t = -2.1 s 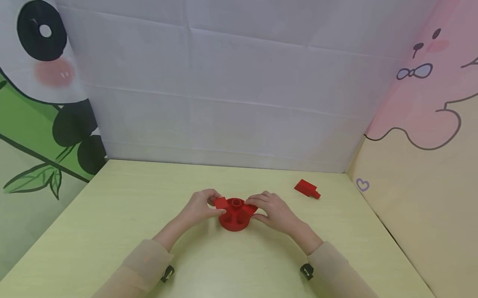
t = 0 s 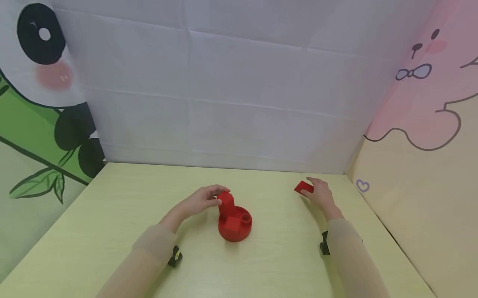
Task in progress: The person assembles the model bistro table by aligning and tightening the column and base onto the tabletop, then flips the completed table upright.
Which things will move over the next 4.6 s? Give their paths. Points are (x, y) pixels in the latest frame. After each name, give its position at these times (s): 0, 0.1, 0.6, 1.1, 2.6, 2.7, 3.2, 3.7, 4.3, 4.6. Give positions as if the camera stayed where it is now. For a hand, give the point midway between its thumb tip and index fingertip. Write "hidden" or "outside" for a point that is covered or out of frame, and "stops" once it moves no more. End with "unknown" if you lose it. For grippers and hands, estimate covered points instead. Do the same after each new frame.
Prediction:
red model table leg: (305, 189) (306, 189) (305, 189) (305, 183) (269, 192) (265, 195) (253, 204) (245, 207) stops
left hand: (220, 196) (221, 195) (221, 190) (212, 188) (226, 216) (226, 217) (223, 216) (220, 211) stops
right hand: (297, 184) (297, 184) (297, 186) (299, 179) (267, 193) (263, 196) (250, 204) (244, 207) stops

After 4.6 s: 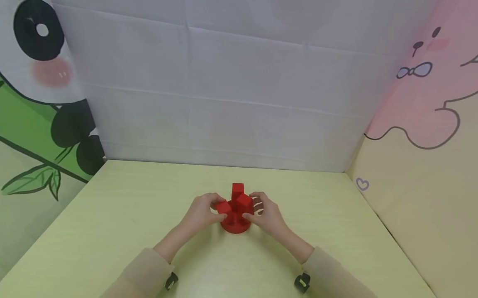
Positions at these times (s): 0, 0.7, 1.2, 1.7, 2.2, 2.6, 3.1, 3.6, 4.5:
right hand: (240, 204) (236, 203) (241, 202) (243, 205) (242, 203) (246, 203) (243, 212) (238, 215) (236, 209)

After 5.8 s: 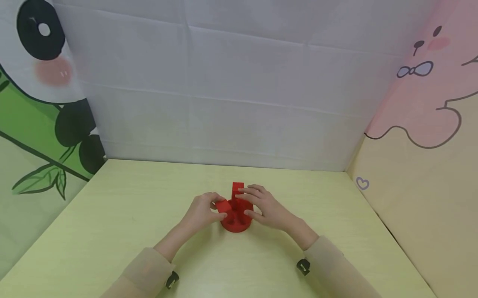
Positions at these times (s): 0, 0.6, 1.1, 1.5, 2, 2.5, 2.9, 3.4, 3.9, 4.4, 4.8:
red round model tabletop with legs: (236, 218) (236, 218) (236, 218) (236, 217) (237, 217) (237, 217) (236, 217) (236, 217) (236, 216) (239, 197) (241, 200)
red model table leg: (245, 207) (246, 205) (249, 206) (251, 206) (251, 207) (252, 209) (252, 209) (252, 210) (253, 205) (256, 181) (257, 183)
left hand: (220, 207) (219, 207) (219, 207) (220, 207) (220, 207) (220, 207) (220, 207) (220, 207) (222, 200) (226, 176) (227, 176)
right hand: (235, 204) (237, 203) (240, 206) (239, 204) (243, 203) stops

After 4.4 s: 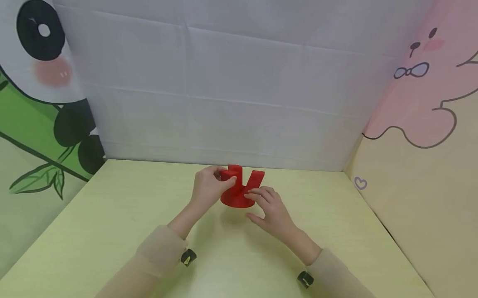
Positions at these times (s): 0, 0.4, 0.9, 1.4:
left hand: (225, 176) (226, 175) (224, 193) (226, 199)
right hand: (240, 205) (242, 203) (251, 191) (252, 189)

